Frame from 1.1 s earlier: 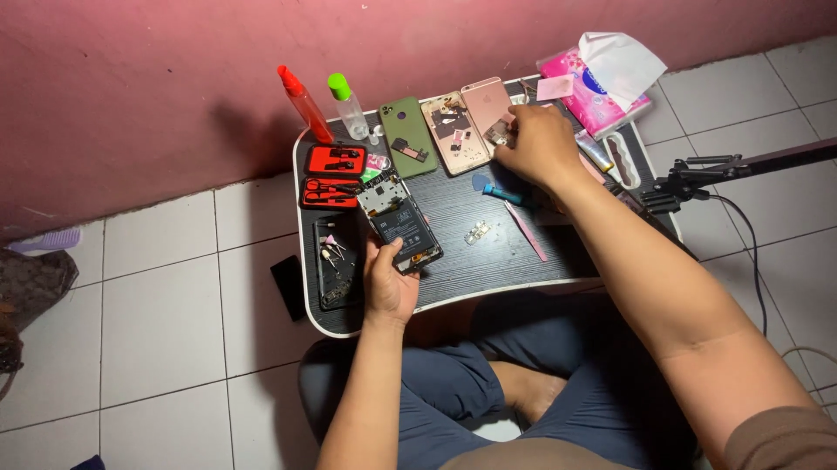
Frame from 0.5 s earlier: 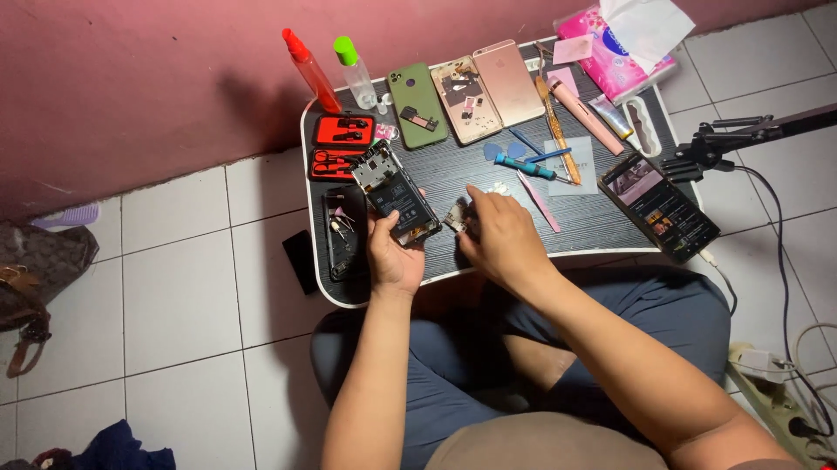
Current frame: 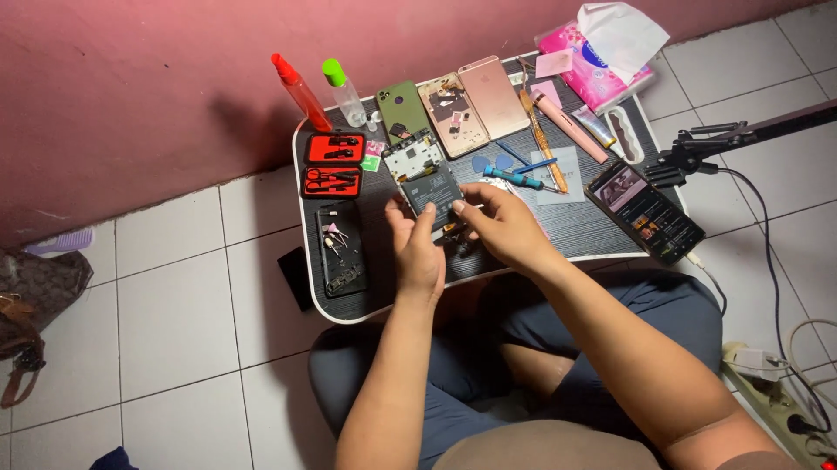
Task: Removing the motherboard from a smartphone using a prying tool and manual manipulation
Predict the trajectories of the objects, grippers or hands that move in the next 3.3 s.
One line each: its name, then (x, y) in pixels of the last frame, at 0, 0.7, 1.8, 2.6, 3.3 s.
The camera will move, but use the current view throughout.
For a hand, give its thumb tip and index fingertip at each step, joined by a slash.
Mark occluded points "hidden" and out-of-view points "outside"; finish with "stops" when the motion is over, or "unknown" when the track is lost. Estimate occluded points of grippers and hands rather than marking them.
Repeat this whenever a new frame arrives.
opened smartphone with exposed battery: (426, 184) (498, 89) (490, 98) stops
small silver metal shield plate: (477, 207) (477, 207) (477, 207) (500, 181) hidden
left hand: (435, 205)/(409, 189) (451, 215)/(437, 197) (488, 254)/(445, 192) (476, 251)/(450, 192) (455, 251)/(441, 190)
right hand: (457, 205)/(452, 191) (521, 94)/(525, 84) (508, 102)/(523, 105) (502, 195)/(506, 185) (509, 109)/(518, 117)

